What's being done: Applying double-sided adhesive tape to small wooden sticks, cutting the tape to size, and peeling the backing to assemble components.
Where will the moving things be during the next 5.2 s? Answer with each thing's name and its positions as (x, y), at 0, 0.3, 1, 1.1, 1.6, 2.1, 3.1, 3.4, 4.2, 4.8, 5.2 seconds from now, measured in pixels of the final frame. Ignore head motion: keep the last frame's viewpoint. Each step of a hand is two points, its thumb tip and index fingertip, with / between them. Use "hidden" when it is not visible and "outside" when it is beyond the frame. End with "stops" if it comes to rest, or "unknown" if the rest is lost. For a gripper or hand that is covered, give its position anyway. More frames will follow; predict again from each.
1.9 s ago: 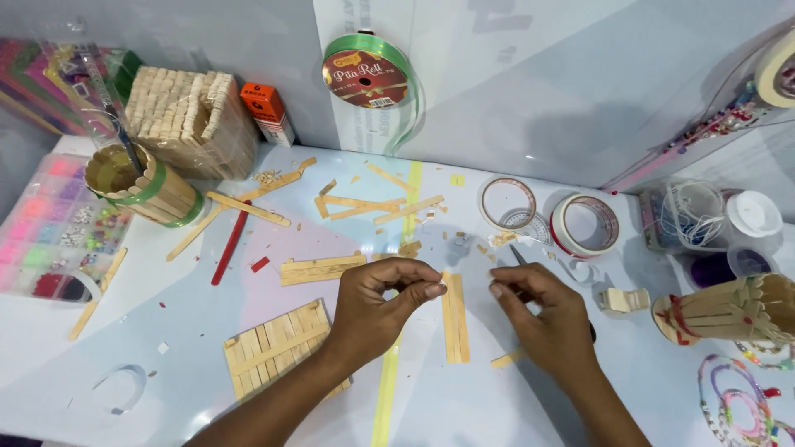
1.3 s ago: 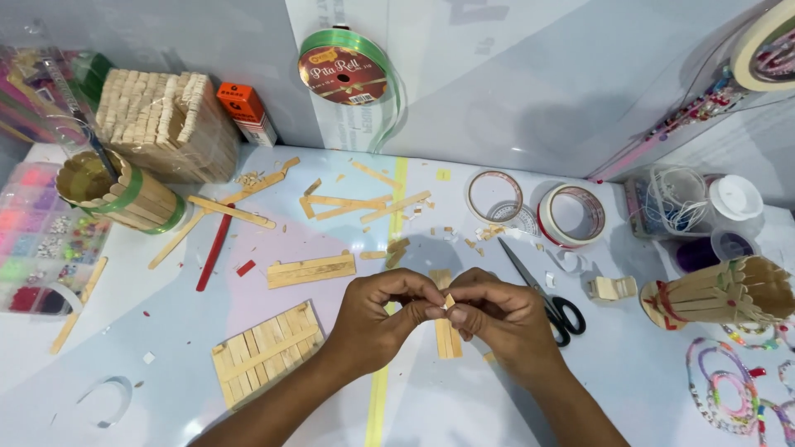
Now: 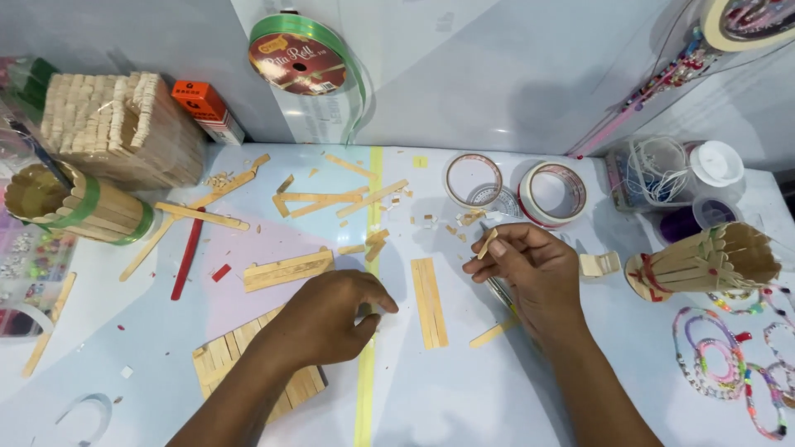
short wooden stick piece: (487, 243) (472, 250) (414, 284) (414, 283) (418, 286) (445, 270) (448, 323) (446, 329) stops
left hand: (369, 320)/(390, 312) (394, 293)/(400, 287) (411, 296)/(411, 281) (411, 296)/(409, 280) (410, 291)/(413, 275) (407, 292)/(416, 283) (418, 319)/(428, 301) (423, 320)/(429, 301) (429, 330)/(431, 302) stops
right hand: (492, 244)/(487, 238) (472, 256)/(473, 248) (417, 296)/(409, 277) (424, 296)/(417, 280) (434, 297)/(426, 277) (457, 280)/(451, 265) (459, 329)/(456, 316) (455, 335)/(453, 321) stops

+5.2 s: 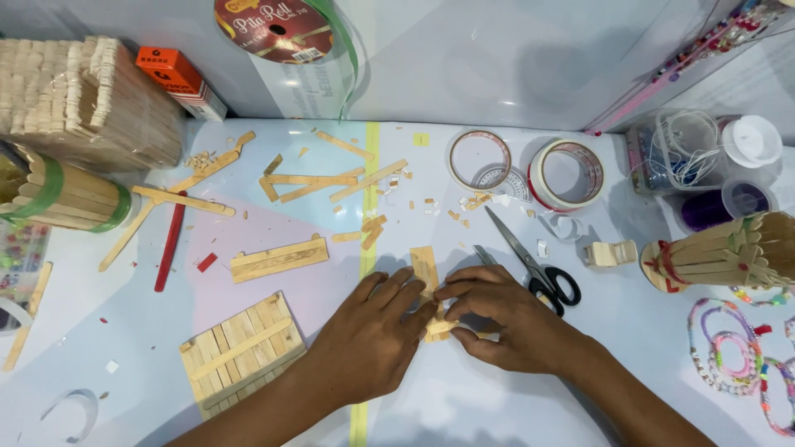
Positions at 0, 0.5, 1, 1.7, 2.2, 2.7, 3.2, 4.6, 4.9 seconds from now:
short wooden stick piece: (440, 327) (451, 290) (428, 254) stops
left hand: (422, 327)/(432, 299) (415, 327)/(427, 306) (414, 327)/(425, 303) (403, 325)/(414, 309) (397, 327)/(406, 318) (398, 328)/(411, 309) stops
right hand: (454, 333)/(448, 319) (462, 297)/(457, 285) (439, 258)/(437, 250) (438, 262)/(434, 250) (440, 261)/(435, 249) (437, 263)/(431, 252) stops

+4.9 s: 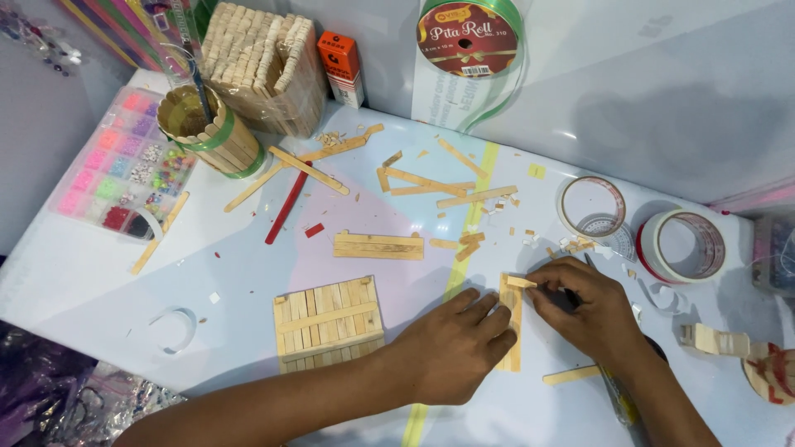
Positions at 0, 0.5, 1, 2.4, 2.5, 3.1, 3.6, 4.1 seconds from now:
left hand: (480, 348)/(493, 334) (481, 350)/(506, 329) stops

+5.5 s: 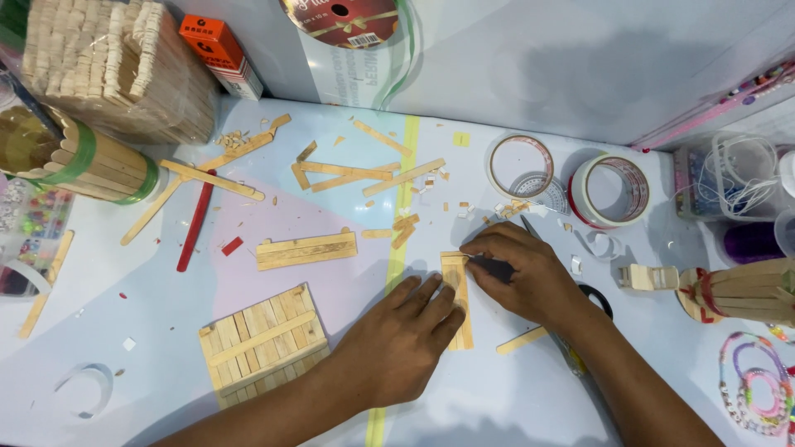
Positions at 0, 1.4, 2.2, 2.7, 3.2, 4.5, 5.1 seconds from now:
short wooden stick piece: (453, 260) (454, 260) (451, 261) (450, 261) (450, 260) (447, 259) (420, 287)
left hand: (431, 337)/(452, 310) (430, 338)/(453, 310) (430, 338)/(456, 307) (431, 337)/(457, 308) (431, 342)/(455, 314) (426, 276)/(426, 257) (389, 258)/(408, 243)
right hand: (470, 266)/(463, 253) (470, 267)/(464, 253) (465, 267)/(449, 263) (471, 268)/(448, 266) (484, 277)/(449, 269) (456, 321)/(474, 289) (469, 312)/(456, 289)

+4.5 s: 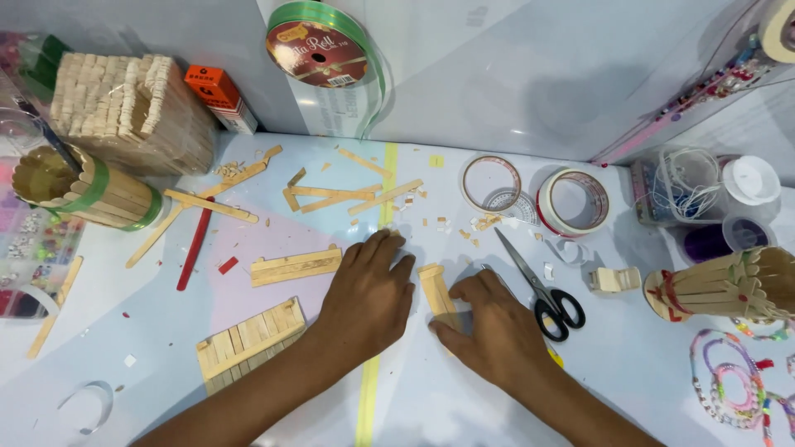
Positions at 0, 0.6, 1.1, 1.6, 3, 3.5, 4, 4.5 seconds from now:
short wooden stick piece: (430, 271) (405, 298) (404, 303) (402, 297) (404, 278) (399, 274) (403, 294) (422, 344)
narrow wooden stick panel: (441, 302) (436, 302) (436, 305) (434, 304) (437, 294) (435, 285) (440, 284) (440, 312)
wooden stick panel with end tabs: (296, 266) (296, 266) (296, 266) (296, 266) (296, 266) (296, 266) (296, 266) (255, 271)
left hand: (406, 284)/(406, 267) (372, 268)/(389, 254) (376, 276)/(391, 258) (396, 305)/(409, 264) (406, 281)/(406, 293) (401, 275)/(402, 285) (410, 291)/(404, 296) (353, 246)/(355, 241)
right hand: (438, 327)/(455, 297) (450, 317)/(437, 296) (441, 316)/(430, 292) (439, 308)/(427, 294) (440, 290)/(436, 300) (447, 294)/(440, 298) (462, 276)/(460, 290) (447, 257)/(437, 250)

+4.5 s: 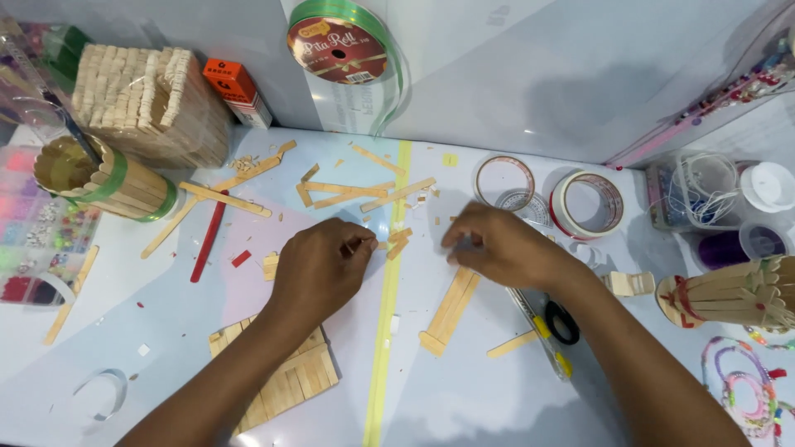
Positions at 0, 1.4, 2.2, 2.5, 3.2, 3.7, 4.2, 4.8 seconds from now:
short wooden stick piece: (379, 245) (430, 252) (350, 218) (368, 229) (389, 246) (424, 307) (447, 309) (453, 315)
thin white double-sided tape roll: (503, 183) (503, 183) (503, 183) (503, 183) (478, 187) (451, 284) (474, 260) (487, 264)
wooden stick panel with end tabs: (272, 266) (246, 309) stops
left hand: (366, 243)/(367, 238) (417, 250)/(420, 251) (335, 214)/(340, 222) (357, 225)/(360, 231) (375, 241)/(379, 246) (412, 295)/(417, 298) (433, 305)/(439, 302) (441, 312)/(447, 309)
right hand: (459, 256)/(449, 249) (500, 243)/(496, 230) (515, 296)/(527, 287) (506, 268)/(522, 263) (487, 225)/(487, 222) (477, 315)/(468, 315) (468, 295)/(466, 287) (474, 291)/(467, 266)

